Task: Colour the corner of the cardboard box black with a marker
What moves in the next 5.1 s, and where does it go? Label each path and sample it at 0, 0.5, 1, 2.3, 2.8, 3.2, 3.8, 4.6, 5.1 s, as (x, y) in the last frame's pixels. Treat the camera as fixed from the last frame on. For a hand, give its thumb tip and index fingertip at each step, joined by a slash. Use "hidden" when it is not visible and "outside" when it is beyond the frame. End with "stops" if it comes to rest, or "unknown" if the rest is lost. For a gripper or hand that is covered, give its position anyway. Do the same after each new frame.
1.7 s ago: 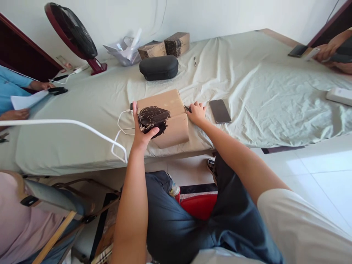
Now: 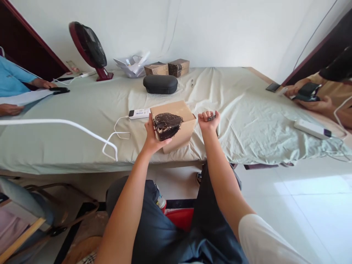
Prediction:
cardboard box with black-coloured corner: (173, 125) (174, 119) (171, 119) (167, 124) (164, 122) (164, 122) (162, 121) (167, 122) (168, 121)
black marker: (210, 118) (214, 103) (199, 123) (189, 122) (191, 121) (191, 119) (180, 122) (190, 110) (196, 106)
left hand: (173, 140)/(150, 113) (181, 135)/(156, 113) (182, 132)/(158, 111) (180, 131)/(154, 111) (177, 133)/(148, 112) (176, 133)/(146, 114) (174, 135)/(146, 115) (176, 139)/(150, 115) (174, 139)/(148, 115)
right hand: (216, 109)/(213, 116) (212, 88)/(199, 97) (177, 116)/(179, 121) (171, 117)/(174, 120) (173, 116)/(178, 121) (177, 116)/(181, 122) (162, 119)/(166, 120) (172, 106)/(180, 113) (182, 108)/(190, 113)

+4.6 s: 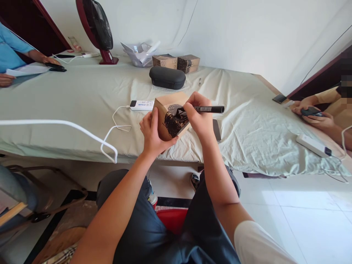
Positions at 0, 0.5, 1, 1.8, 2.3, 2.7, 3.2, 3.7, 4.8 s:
cardboard box with black-coloured corner: (172, 118) (173, 117) (170, 118) (169, 113) (169, 112) (168, 112) (164, 113) (151, 112) (153, 112)
black marker: (201, 109) (209, 106) (202, 116) (189, 132) (185, 135) (183, 136) (205, 121) (195, 118) (187, 118)
left hand: (179, 138)/(155, 108) (177, 138)/(153, 108) (175, 131)/(150, 106) (176, 128)/(148, 106) (173, 125)/(149, 107) (173, 125)/(149, 107) (168, 125)/(141, 104) (155, 123)/(128, 102) (158, 126)/(131, 102)
right hand: (182, 102)/(190, 110) (192, 105)/(201, 112) (185, 109)/(190, 115) (174, 124)/(177, 127) (173, 125)/(176, 129) (172, 126)/(174, 131) (201, 111)/(201, 110) (194, 120)/(193, 118) (190, 121)/(190, 121)

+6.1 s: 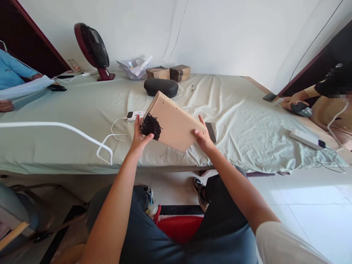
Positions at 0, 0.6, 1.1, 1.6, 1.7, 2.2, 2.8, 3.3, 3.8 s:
cardboard box with black-coloured corner: (172, 122) (165, 123) (162, 127) (162, 126) (162, 126) (162, 124) (164, 120) stops
left hand: (154, 136)/(139, 115) (147, 130)/(137, 116) (140, 128)/(143, 118) (141, 126)/(144, 118) (137, 125)/(143, 119) (129, 125)/(140, 118) (133, 127)/(142, 120) (137, 127)/(142, 119) (136, 128)/(142, 119)
right hand: (194, 130)/(198, 115) (183, 134)/(188, 117) unknown

